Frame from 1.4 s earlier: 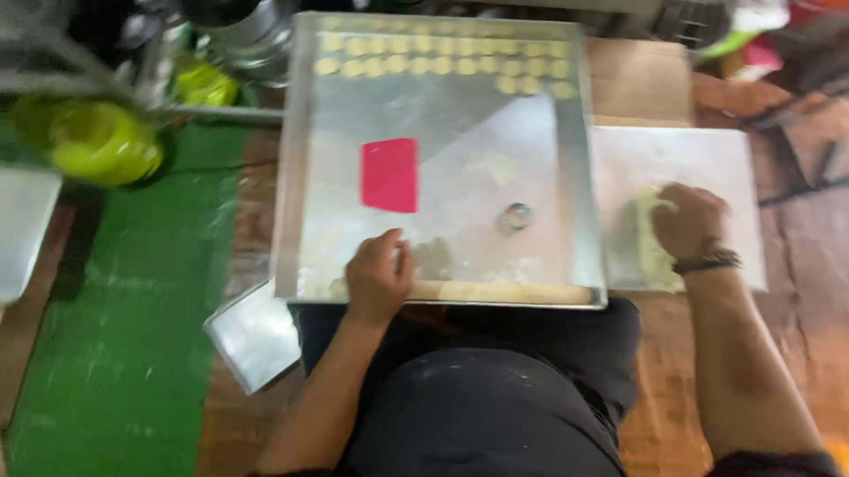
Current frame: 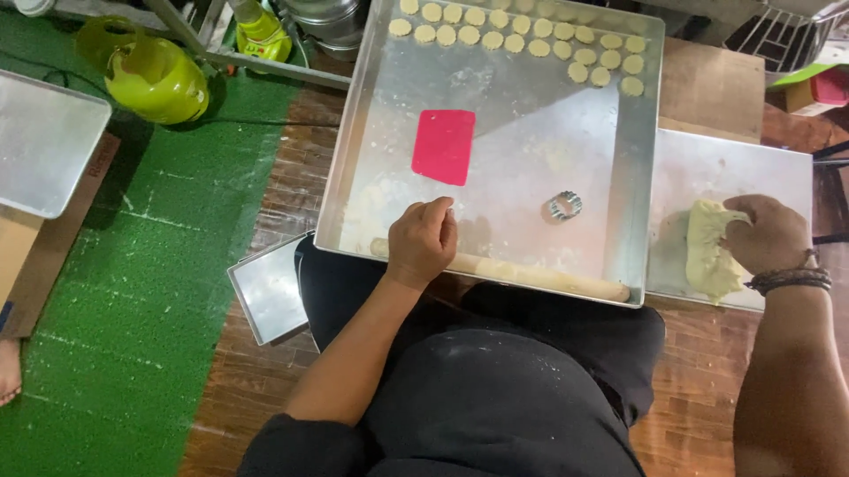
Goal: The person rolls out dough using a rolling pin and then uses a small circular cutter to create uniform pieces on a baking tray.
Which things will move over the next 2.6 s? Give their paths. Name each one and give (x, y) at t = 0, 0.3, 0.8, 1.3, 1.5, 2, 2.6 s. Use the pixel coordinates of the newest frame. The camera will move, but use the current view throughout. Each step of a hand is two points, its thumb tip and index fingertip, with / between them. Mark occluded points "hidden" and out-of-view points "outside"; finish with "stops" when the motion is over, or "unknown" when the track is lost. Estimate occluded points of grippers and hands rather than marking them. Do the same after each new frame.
small piece of pale yellow dough: (735, 219) (733, 226) (730, 233) (727, 240) (727, 248) (748, 242) hidden
left hand: (446, 214)/(449, 202) (446, 212)/(449, 200) (446, 212)/(451, 200) (447, 212)/(451, 200) (445, 213)/(450, 201) (450, 209)/(453, 197) (558, 216)/(568, 194)
right hand: (741, 226)/(722, 211) (715, 232)/(730, 218) (732, 214)/(707, 222) (749, 228)/(709, 219) (753, 253)/(732, 245) (746, 236)/(730, 186) (524, 237)/(522, 236)

